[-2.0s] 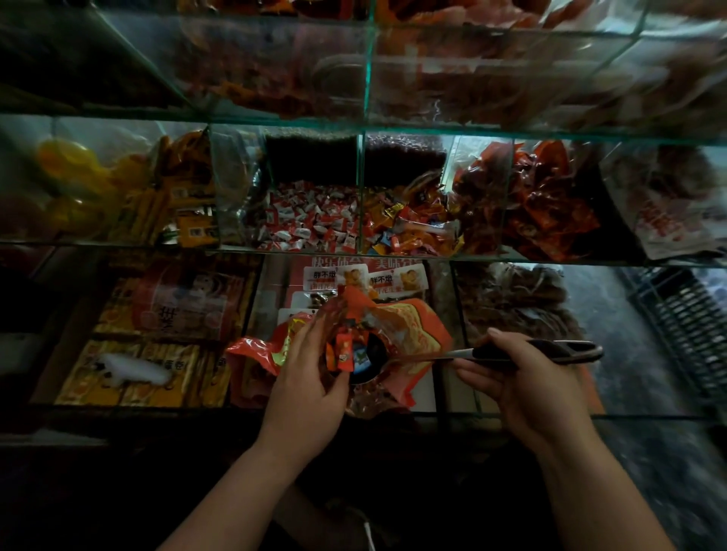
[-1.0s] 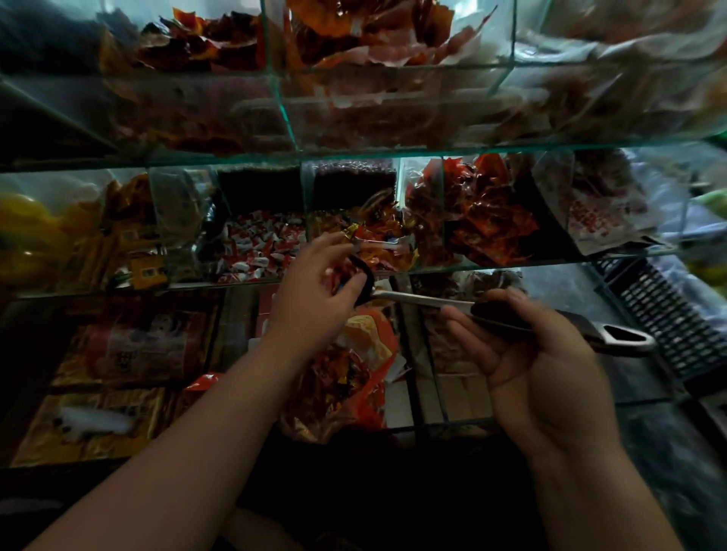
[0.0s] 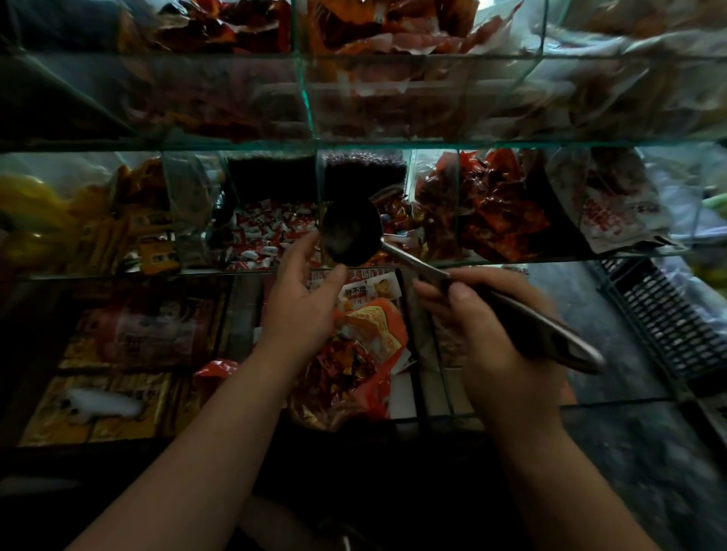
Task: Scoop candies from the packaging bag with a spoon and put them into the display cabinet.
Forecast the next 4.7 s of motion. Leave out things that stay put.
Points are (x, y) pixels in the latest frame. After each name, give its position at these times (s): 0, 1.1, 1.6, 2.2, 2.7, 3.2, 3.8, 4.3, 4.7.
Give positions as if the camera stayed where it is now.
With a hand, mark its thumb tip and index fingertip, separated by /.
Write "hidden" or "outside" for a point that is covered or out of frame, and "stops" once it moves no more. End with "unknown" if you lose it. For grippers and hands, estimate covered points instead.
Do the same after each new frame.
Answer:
metal ladle with black handle: (443, 279) (354, 366) (377, 356) (413, 354) (472, 357) (490, 347) (440, 245) (476, 319) (491, 368)
orange candy packaging bag: (350, 364) (334, 355) (337, 357) (349, 359) (357, 365) stops
scoop of wrapped candies: hidden hidden hidden (321, 350) (339, 338) (358, 302) (389, 220) hidden hidden
left hand: (340, 260)/(322, 228) (308, 387)/(303, 327) (314, 389)/(303, 325) (322, 382)/(302, 321) (354, 343)/(336, 312) (354, 301)/(342, 278) (350, 279)/(328, 245) (355, 293)/(330, 246) (334, 367)/(306, 307)
right hand: (458, 283)/(447, 274) (347, 377)/(346, 373) (364, 344)/(359, 349) (426, 333)/(419, 334) (481, 338)/(474, 351) (478, 339)/(498, 344) (433, 262)/(438, 257) (479, 311)/(474, 306) (472, 368)/(466, 356)

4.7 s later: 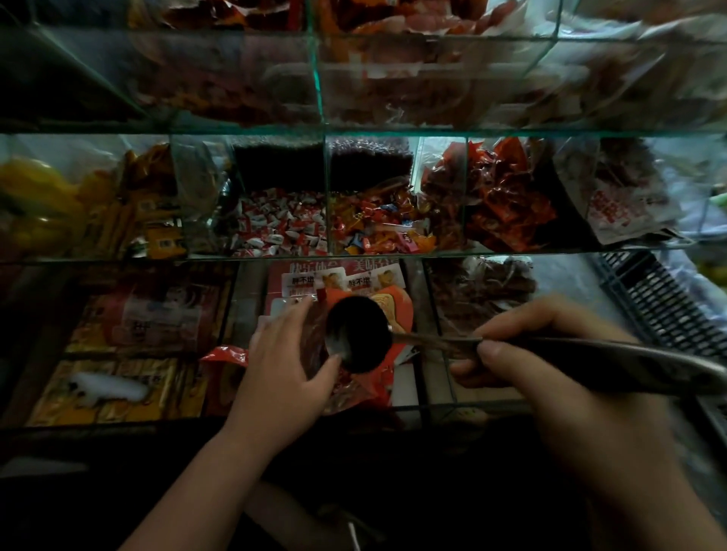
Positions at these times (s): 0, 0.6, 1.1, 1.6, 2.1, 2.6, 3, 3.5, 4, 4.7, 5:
metal ladle with black handle: (500, 350) (374, 351) (389, 348) (428, 354) (489, 346) (523, 324) (480, 243) (421, 250) (497, 307) (359, 340) (357, 346)
orange candy packaging bag: (363, 358) (347, 343) (348, 346) (356, 349) (364, 348) (364, 348) (364, 348) (364, 348) (364, 348) (348, 339) (344, 342)
scoop of wrapped candies: hidden hidden (326, 365) (329, 352) (362, 330) (363, 294) (378, 206) hidden hidden hidden hidden
left hand: (340, 352)/(314, 292) (332, 380)/(305, 312) (335, 377)/(305, 309) (331, 378)/(299, 309) (371, 331)/(360, 304) (370, 288)/(363, 269) (380, 217)/(355, 181) (357, 267)/(330, 221) (356, 316)/(339, 265) (325, 364)/(305, 315) (326, 367)/(305, 312)
right hand: (481, 350)/(475, 338) (360, 349)/(360, 356) (377, 336)/(377, 342) (437, 329)/(435, 335) (488, 323)/(482, 330) (508, 311)/(522, 318) (494, 231)/(489, 231) (410, 253)/(411, 255) (488, 293)/(475, 298) (353, 347)/(349, 345) (351, 346)/(348, 360)

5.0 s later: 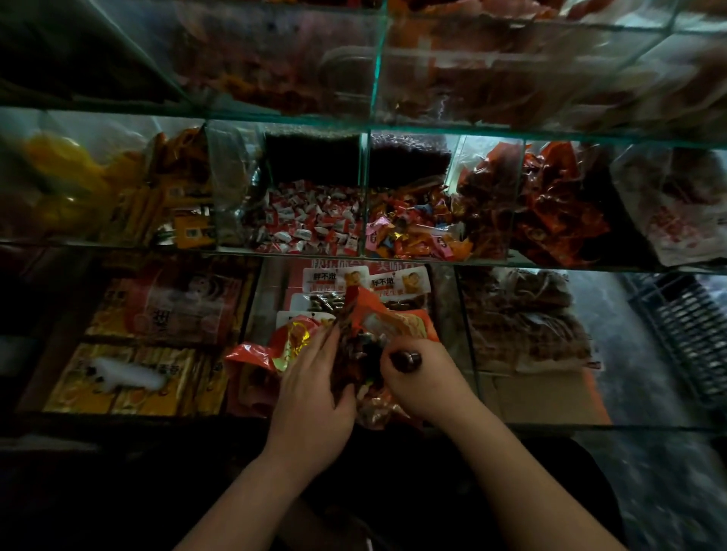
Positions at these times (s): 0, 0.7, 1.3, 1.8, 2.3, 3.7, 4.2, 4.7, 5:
metal ladle with black handle: (389, 357) (450, 376) (518, 385) (548, 386) (573, 297) (503, 382) (411, 363) (433, 361) (453, 370)
orange candy packaging bag: (377, 352) (388, 360) (393, 364) (393, 364) (393, 364) (393, 364) (378, 357) stops
scoop of wrapped candies: hidden (356, 358) (384, 347) (394, 330) (423, 231) hidden hidden hidden hidden
left hand: (354, 377)/(335, 317) (355, 369)/(331, 310) (387, 355)/(368, 316) (380, 325)/(372, 301) (414, 237)/(377, 205) (334, 357)/(328, 312) (354, 399)/(327, 318) (393, 407)/(326, 312) (380, 399)/(318, 311)
right hand: (381, 356)/(378, 370) (462, 354)/(449, 360) (519, 364)/(518, 373) (514, 374)/(533, 377) (581, 287)/(580, 283) (488, 385)/(492, 409) (396, 357)/(401, 374) (451, 328)/(439, 347) (474, 339)/(455, 358)

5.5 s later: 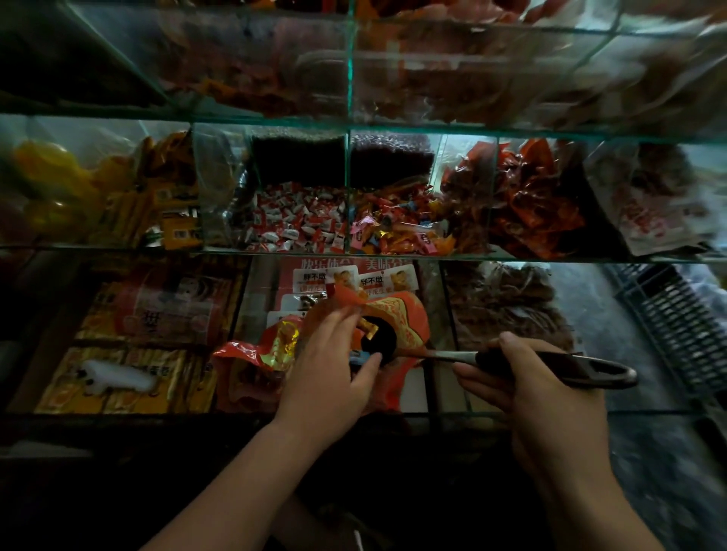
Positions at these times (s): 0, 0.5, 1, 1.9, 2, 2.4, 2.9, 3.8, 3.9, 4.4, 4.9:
metal ladle with black handle: (483, 359) (513, 367) (547, 295) (429, 202) (449, 225) (529, 336) (377, 339) (403, 358) (389, 361) (387, 357) (393, 354)
orange candy packaging bag: (375, 347) (375, 347) (375, 347) (375, 347) (375, 347) (375, 347) (361, 342) (371, 348) (368, 347) (366, 346) (371, 352)
scoop of wrapped candies: (363, 339) (390, 327) (389, 251) hidden hidden hidden hidden hidden hidden hidden hidden
left hand: (379, 347)/(357, 302) (371, 332)/(366, 298) (390, 237)/(357, 191) (370, 252)/(335, 210) (365, 246)/(330, 203) (372, 308)/(342, 252) (333, 366)/(316, 313) (342, 380)/(320, 310) stops
right hand: (501, 333)/(485, 349) (486, 367)/(504, 355) (573, 277)/(550, 280) (430, 215)/(427, 205) (459, 234)/(449, 226) (555, 334)/(528, 326) (366, 352)/(360, 336) (395, 352)/(391, 356) (382, 366)/(375, 370) (379, 363)/(371, 362) (386, 348)/(381, 345)

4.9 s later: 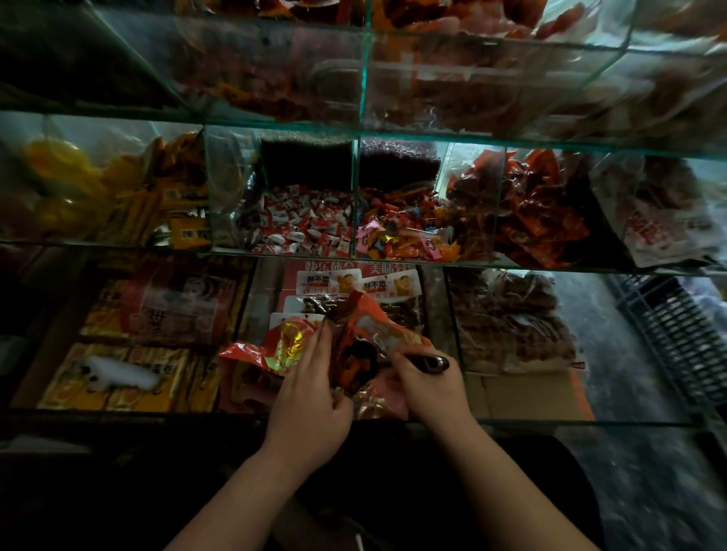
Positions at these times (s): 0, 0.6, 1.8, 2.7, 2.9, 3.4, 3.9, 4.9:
metal ladle with black handle: (398, 359) (444, 365) (539, 380) (432, 192) (436, 204) (539, 325) (424, 353) (418, 353)
scoop of wrapped candies: (352, 366) (359, 363) (400, 342) (387, 175) hidden hidden hidden hidden
left hand: (349, 385)/(323, 314) (355, 381)/(321, 312) (384, 333)/(377, 307) (378, 260)/(349, 224) (378, 260)/(349, 224) (405, 289)/(379, 229) (343, 371)/(341, 340) (354, 379)/(321, 315)
right hand: (390, 353)/(385, 350) (463, 338)/(452, 355) (534, 382)/(533, 367) (419, 198)/(416, 188) (425, 216)/(421, 205) (563, 319)/(542, 313) (412, 355)/(407, 356) (415, 334)/(412, 345)

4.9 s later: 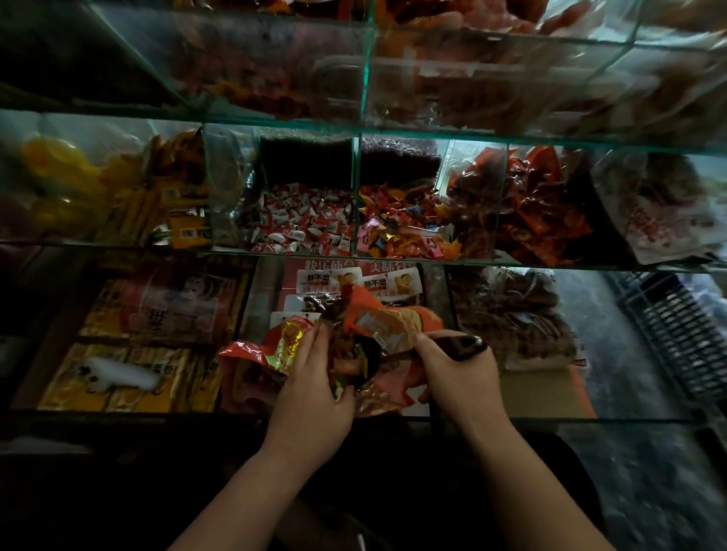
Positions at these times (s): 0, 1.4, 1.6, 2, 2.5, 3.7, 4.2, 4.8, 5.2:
metal ladle with black handle: (420, 352) (550, 374) (547, 361) (578, 301) (460, 192) (461, 355) (387, 361) (388, 356) (400, 345)
scoop of wrapped candies: (349, 361) (402, 334) (401, 314) (426, 251) (429, 180) hidden hidden hidden hidden
left hand: (356, 378)/(323, 314) (389, 332)/(384, 302) (387, 314)/(380, 285) (409, 259)/(398, 230) (401, 253)/(377, 215) (349, 367)/(342, 336) (354, 383)/(336, 310) (345, 385)/(332, 312) (346, 382)/(329, 310)
right hand: (417, 333)/(414, 344) (533, 359)/(554, 366) (539, 345)/(553, 354) (583, 277)/(606, 295) (448, 202)/(449, 193) (449, 349)/(444, 344) (382, 371)/(377, 371) (381, 356)/(376, 356) (407, 335)/(417, 355)

